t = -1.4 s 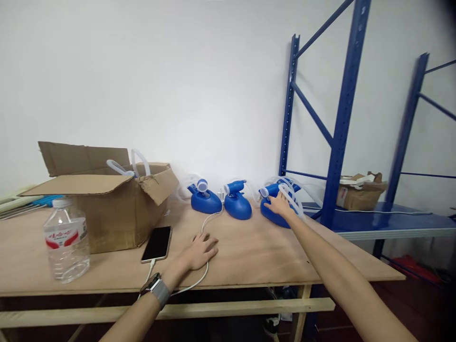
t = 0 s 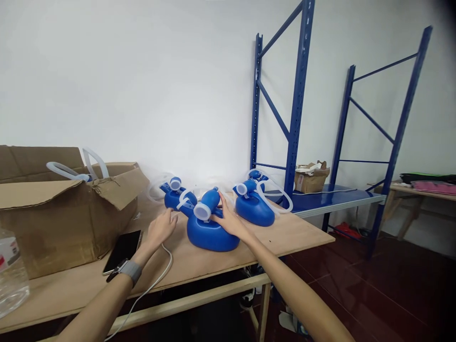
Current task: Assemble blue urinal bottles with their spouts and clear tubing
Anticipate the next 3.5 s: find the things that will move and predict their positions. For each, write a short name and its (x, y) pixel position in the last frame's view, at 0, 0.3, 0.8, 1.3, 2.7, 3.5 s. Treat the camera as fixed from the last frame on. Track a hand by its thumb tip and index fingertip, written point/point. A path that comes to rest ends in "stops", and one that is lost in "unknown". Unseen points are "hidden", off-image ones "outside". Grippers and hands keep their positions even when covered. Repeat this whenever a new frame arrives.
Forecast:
blue spout with handle: (209, 202) (206, 202) (208, 201) (207, 198) (209, 200) (220, 201)
clear corrugated tubing: (208, 184) (208, 184) (208, 184) (208, 184) (208, 184) (218, 178)
white plastic ring: (202, 211) (197, 211) (204, 206) (203, 204) (174, 226) (176, 230)
translucent plastic cap: (201, 212) (197, 211) (194, 215) (162, 215) hidden hidden
left hand: (175, 214)/(175, 213) (205, 212)/(196, 198) (201, 221)/(198, 203) (174, 216)/(156, 203) (175, 229)/(171, 233) (195, 207)/(197, 204)
right hand: (208, 214)/(219, 190) (206, 214)/(219, 191) (205, 212)/(215, 190) (206, 209)/(218, 189) (208, 210)/(220, 188) (219, 216)/(225, 191)

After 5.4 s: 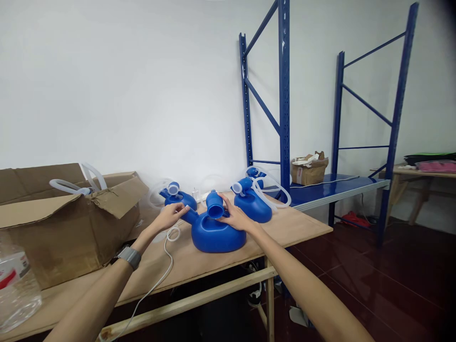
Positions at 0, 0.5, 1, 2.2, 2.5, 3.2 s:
blue urinal bottle: (217, 234) (217, 238) (219, 234) (219, 221) (221, 227) (228, 221)
blue spout with handle: (214, 203) (214, 206) (217, 204) (161, 213) (160, 211) (158, 209)
right hand: (214, 219)/(217, 193) (215, 221)/(216, 195) (217, 218)/(220, 193) (220, 210)/(219, 202) (228, 211)/(219, 204) (187, 196)/(188, 193)

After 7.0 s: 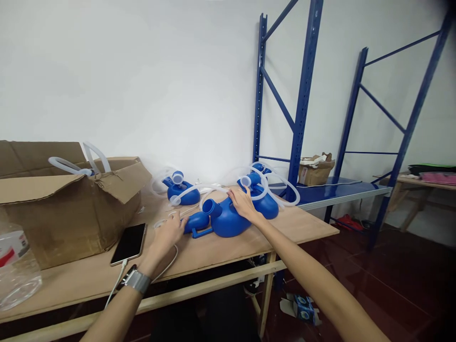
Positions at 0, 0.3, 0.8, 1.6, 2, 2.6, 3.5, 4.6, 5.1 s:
blue urinal bottle: (229, 219) (222, 219) (223, 223) (224, 223) (223, 221) (223, 221) (223, 221) (222, 221) (219, 221)
clear corrugated tubing: (217, 188) (214, 188) (217, 187) (218, 162) (220, 163) (215, 173) (217, 169) (215, 188) (224, 199)
left hand: (186, 218)/(180, 217) (164, 222)/(163, 214) (179, 204)/(178, 193) (183, 179)/(178, 172) (199, 187)/(193, 192) (197, 209)/(196, 205) (192, 210)/(203, 208) (157, 196)/(156, 197) (181, 217)/(183, 211)
right hand: (228, 192)/(226, 195) (221, 190)/(219, 190) (224, 191)/(221, 191) (223, 189)/(221, 191) (223, 190)/(221, 189) (223, 190)/(227, 181) (222, 191)/(233, 178) (212, 201)/(216, 194) (215, 206)/(215, 198)

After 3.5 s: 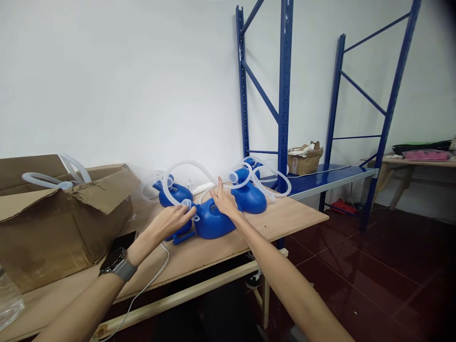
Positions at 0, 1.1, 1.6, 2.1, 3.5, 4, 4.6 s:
blue urinal bottle: (214, 220) (213, 220) (209, 221) (213, 222) (214, 221) (217, 227) (230, 228)
clear corrugated tubing: (201, 169) (203, 188) (212, 198) (216, 194) stops
white plastic ring: (195, 217) hidden hidden hidden (185, 212) (193, 220) (203, 218)
left hand: (181, 213)/(192, 210) (145, 203)/(145, 204) (172, 221)/(175, 215) (168, 214)/(168, 210) (188, 219)/(192, 209) (197, 192)/(208, 205) (186, 209)/(190, 212)
right hand: (211, 191)/(221, 177) (201, 202)/(205, 194) (205, 207)/(205, 198) (210, 192)/(202, 198) (204, 212)/(199, 204) (210, 221)/(203, 209) (225, 221)/(219, 209)

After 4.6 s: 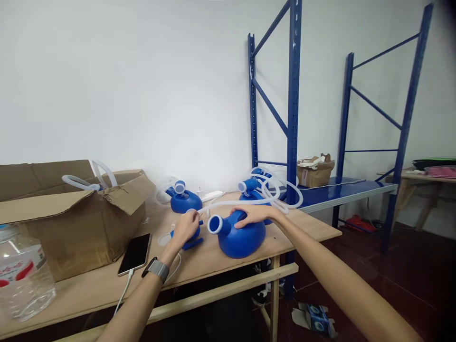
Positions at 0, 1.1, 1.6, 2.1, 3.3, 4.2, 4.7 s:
blue urinal bottle: (241, 236) (226, 214) (231, 212) stops
blue spout with handle: (190, 237) (170, 213) (173, 214) hidden (194, 224) (196, 224) (188, 216)
white plastic ring: (182, 228) (182, 228) (193, 223) (203, 218) (206, 221) (201, 214) (199, 210)
white plastic ring: (214, 224) (204, 199) stops
left hand: (199, 214)/(201, 217) (169, 200)/(159, 197) (172, 204)/(161, 205) unknown
right hand: (235, 228)/(229, 217) (225, 206)/(226, 195) unknown

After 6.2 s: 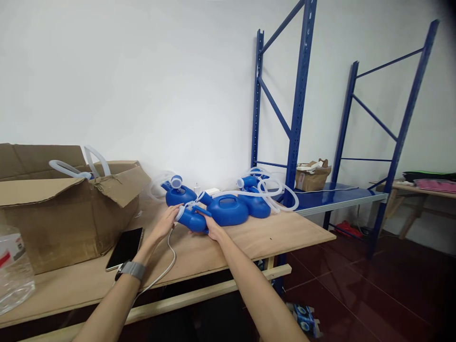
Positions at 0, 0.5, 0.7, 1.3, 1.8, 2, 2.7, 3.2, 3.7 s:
blue spout with handle: hidden (196, 236) (198, 212) (195, 216) (196, 222) (198, 221) (187, 217) (185, 221) (186, 222)
white plastic ring: hidden (191, 253) (191, 210) (185, 211) (188, 217) (191, 219) (192, 214) stops

